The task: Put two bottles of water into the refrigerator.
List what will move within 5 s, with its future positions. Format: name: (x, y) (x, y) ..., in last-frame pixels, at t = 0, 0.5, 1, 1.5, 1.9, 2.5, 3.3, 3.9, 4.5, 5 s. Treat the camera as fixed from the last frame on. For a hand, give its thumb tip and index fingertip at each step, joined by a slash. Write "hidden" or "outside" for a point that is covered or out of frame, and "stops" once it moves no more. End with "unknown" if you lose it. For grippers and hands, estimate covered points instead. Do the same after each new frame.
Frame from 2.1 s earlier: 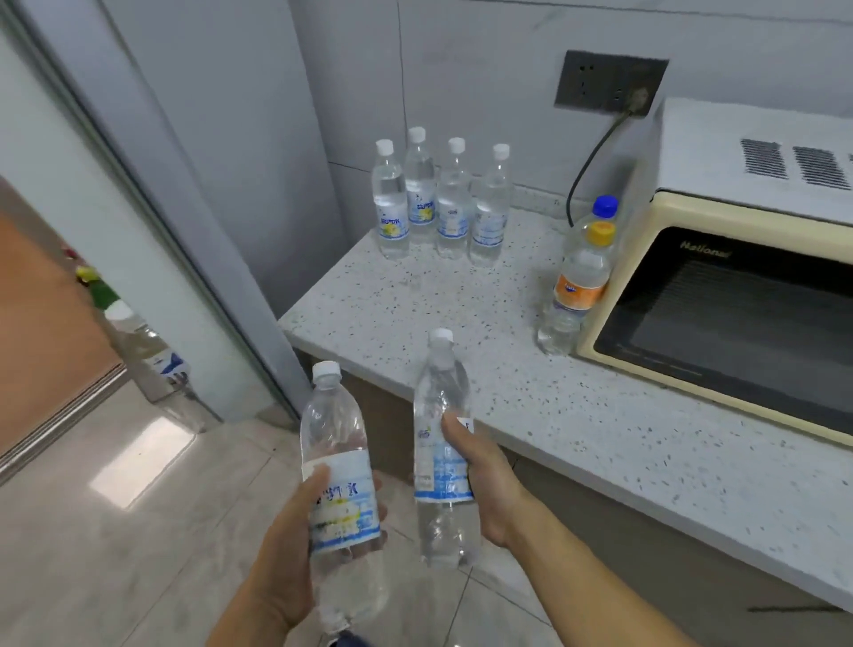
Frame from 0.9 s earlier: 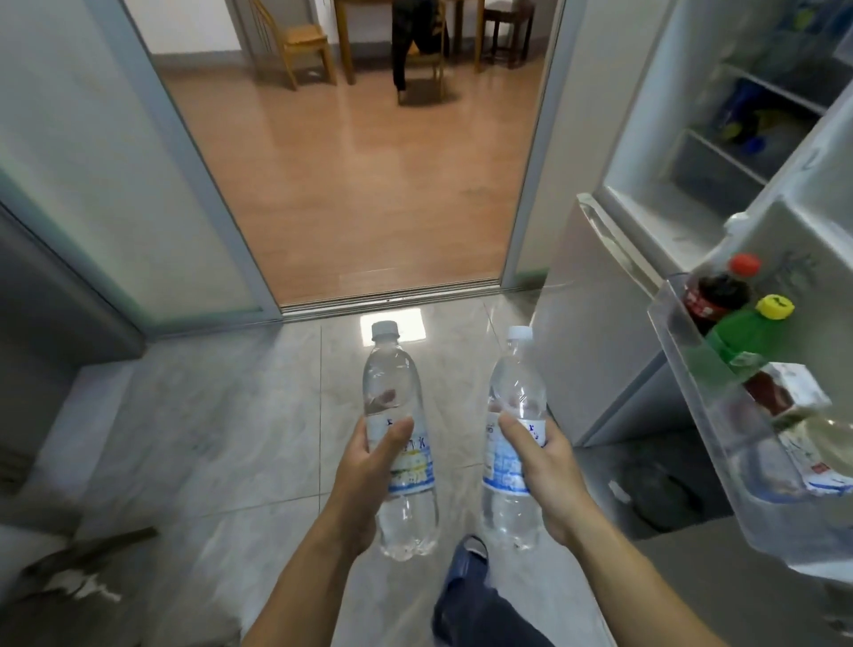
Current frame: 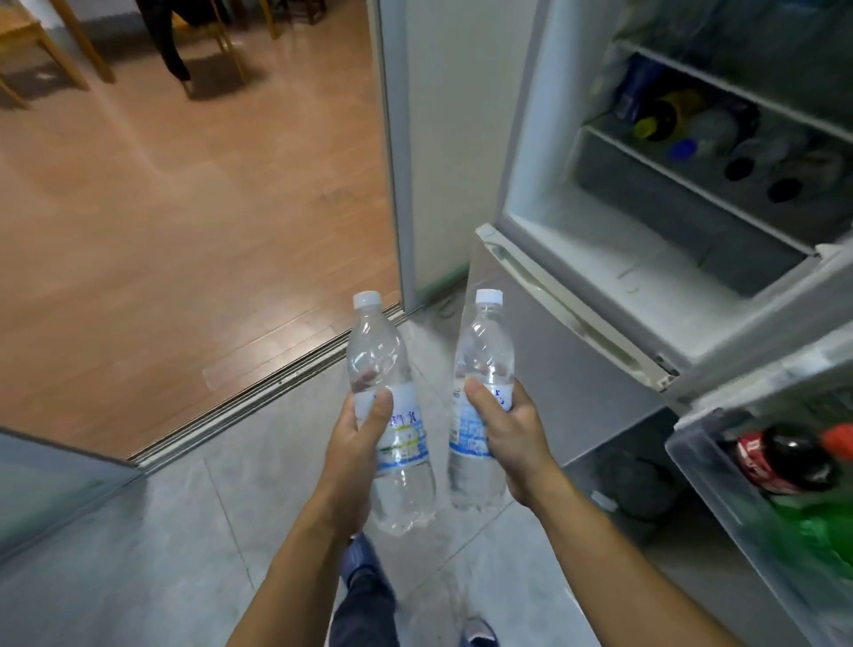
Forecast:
clear water bottle with white cap: (391, 416) (455, 224) outside outside outside outside outside outside outside hidden
clear water bottle with white cap: (481, 403) (536, 278) (781, 37) outside outside outside outside outside outside hidden
left hand: (391, 397)/(392, 383) (466, 230)/(477, 229) (674, 33)/outside outside outside outside (752, 15)/(750, 9) (641, 80)/(651, 66) (624, 240)/(643, 219) (467, 442)/(486, 433)
right hand: (465, 385)/(470, 381) (536, 264)/(540, 269) (766, 20)/(798, 30) outside outside (811, 11)/outside (835, 34)/outside (778, 50)/(787, 30) (670, 274)/(674, 267) outside

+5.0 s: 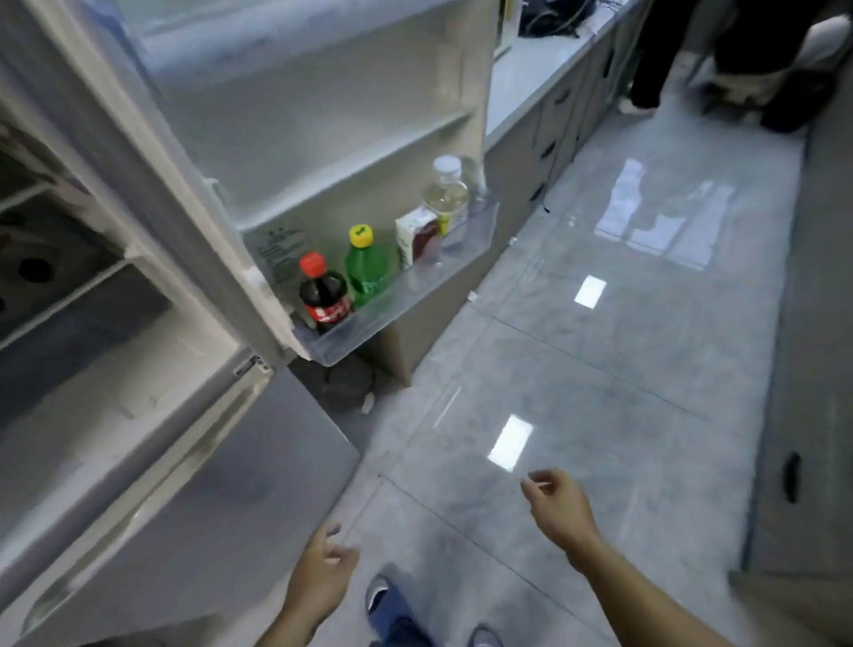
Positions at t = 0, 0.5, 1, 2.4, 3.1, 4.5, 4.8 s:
clear water bottle with white cap: hidden hidden hidden (306, 92) (306, 92) (301, 87) (327, 93)
left hand: (356, 554)/(340, 534) (380, 552)/(369, 545) (501, 411)/(496, 412) (521, 237)/(522, 240) (529, 254)/(528, 261) (316, 88)/(289, 91) (340, 94)/(313, 93)
right hand: (524, 480)/(526, 481) (645, 634)/(649, 646) (699, 637)/outside (650, 234)/(659, 237) (528, 171)/(527, 176) (326, 87)/(317, 67) (340, 86)/(335, 69)

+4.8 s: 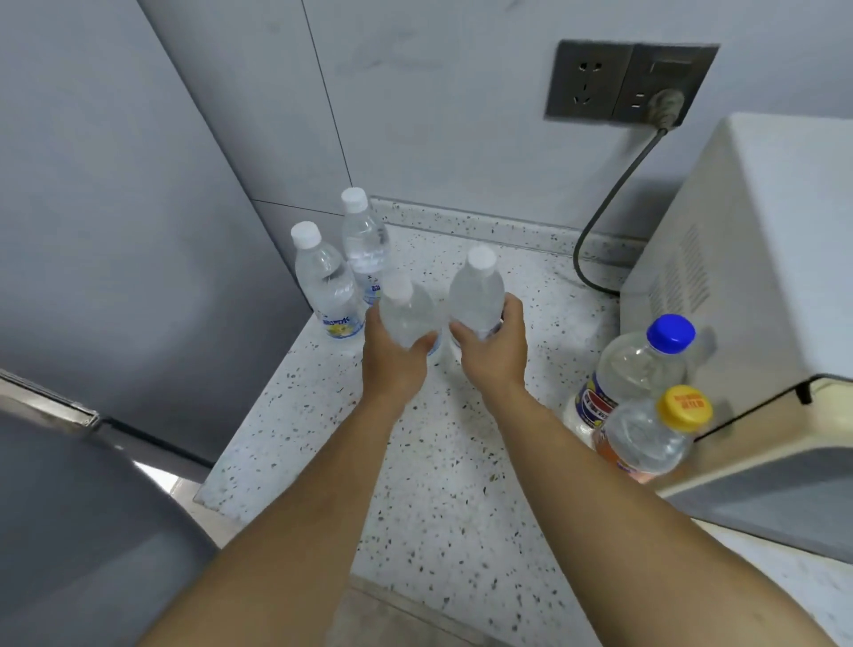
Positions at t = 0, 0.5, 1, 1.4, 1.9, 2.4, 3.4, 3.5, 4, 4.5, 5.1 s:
clear water bottle with white cap: (409, 315) (372, 468) outside outside outside outside outside outside outside outside outside
clear water bottle with white cap: (476, 299) (500, 467) outside outside outside outside outside outside outside outside outside
left hand: (435, 330)/(395, 297) (371, 461)/(361, 435) outside outside outside outside outside outside outside outside outside
right hand: (451, 321)/(485, 296) (477, 480)/(508, 451) outside outside outside outside outside outside outside outside outside

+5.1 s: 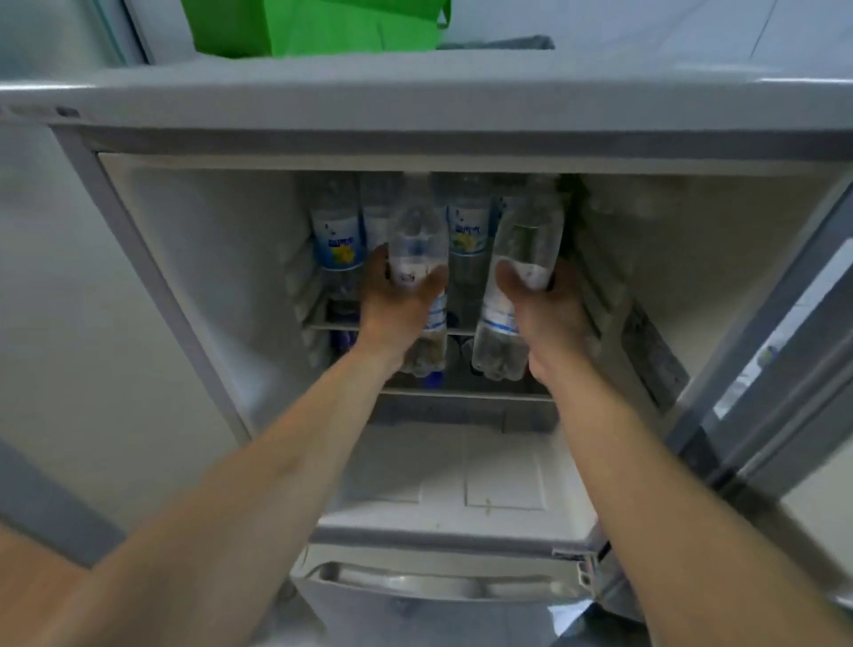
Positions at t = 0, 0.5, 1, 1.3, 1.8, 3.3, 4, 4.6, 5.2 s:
clear water bottle with white cap: (418, 273) (435, 240) (438, 248) (433, 250) (430, 247) hidden hidden hidden hidden
clear water bottle with white cap: (518, 280) (521, 238) (517, 237) (511, 235) (510, 234) hidden hidden hidden hidden
left hand: (446, 263)/(415, 244) (457, 233)/(419, 208) (441, 273)/(408, 245) (439, 274)/(413, 264) (441, 274)/(410, 267) outside outside outside outside
right hand: (498, 261)/(521, 252) (498, 219)/(537, 207) (495, 255)/(517, 249) (495, 251)/(520, 245) (499, 268)/(523, 250) outside unknown

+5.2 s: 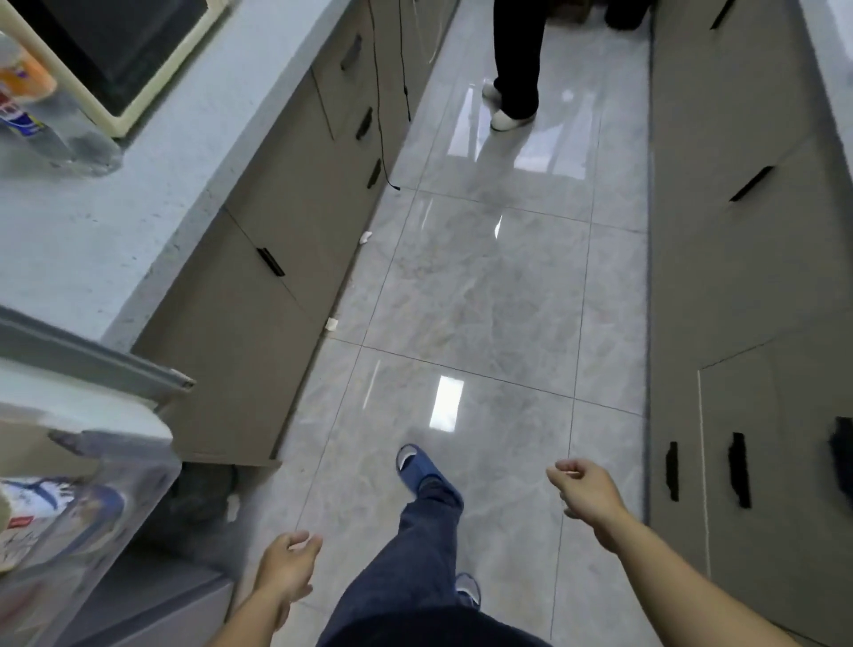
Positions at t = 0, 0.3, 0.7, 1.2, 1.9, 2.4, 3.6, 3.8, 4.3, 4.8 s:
clear water bottle with white cap: hidden hidden hidden outside outside outside outside outside (38, 241) (202, 273)
clear water bottle with white cap: hidden hidden hidden outside outside outside outside outside (61, 181) (185, 235)
left hand: (316, 540)/(309, 542) (329, 437)/(324, 441) (331, 351)/(328, 357) (334, 370)/(332, 386) (242, 340)/(237, 344) outside outside outside outside/(26, 240) (174, 256)/(181, 284)
right hand: (549, 469)/(556, 468) (540, 395)/(546, 397) (534, 327)/(543, 332) (448, 243)/(454, 238) (271, 236)/(271, 237) outside outside outside outside/(11, 182) (138, 214)/(161, 261)

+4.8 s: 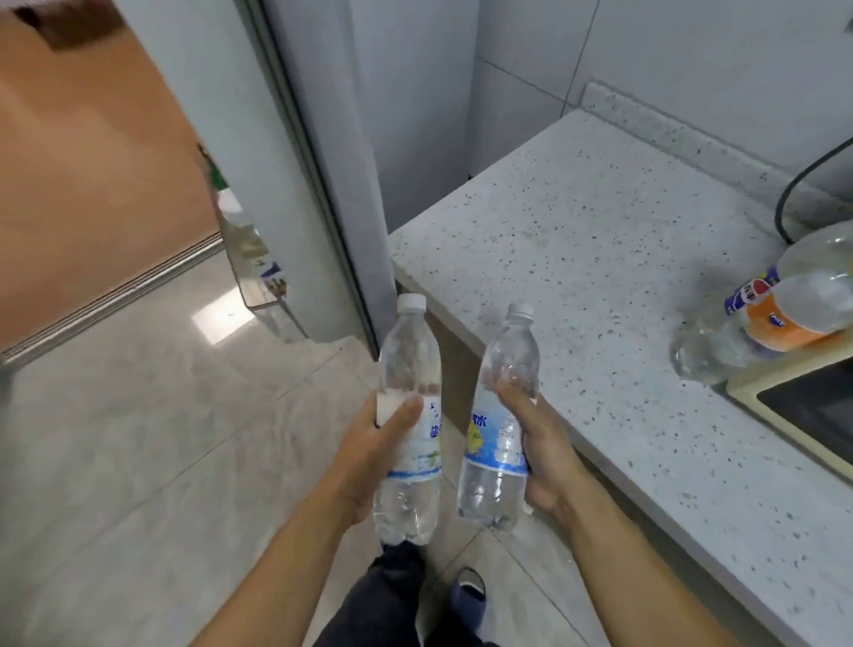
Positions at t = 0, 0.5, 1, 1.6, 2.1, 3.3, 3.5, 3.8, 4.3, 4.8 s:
clear water bottle with white cap: (409, 422) (188, 543) outside outside outside (73, 10) outside outside outside outside
clear water bottle with white cap: (501, 419) (308, 489) (114, 454) (40, 343) (19, 251) (162, 71) (169, 2) outside outside outside
left hand: (419, 405)/(419, 397) (168, 516)/(205, 502) outside outside outside outside/(98, 1) outside outside outside outside
right hand: (492, 388)/(480, 385) (271, 468)/(282, 470) (44, 443)/(80, 452) outside/(23, 328) outside/(15, 232) (131, 43)/(155, 38) outside outside outside outside

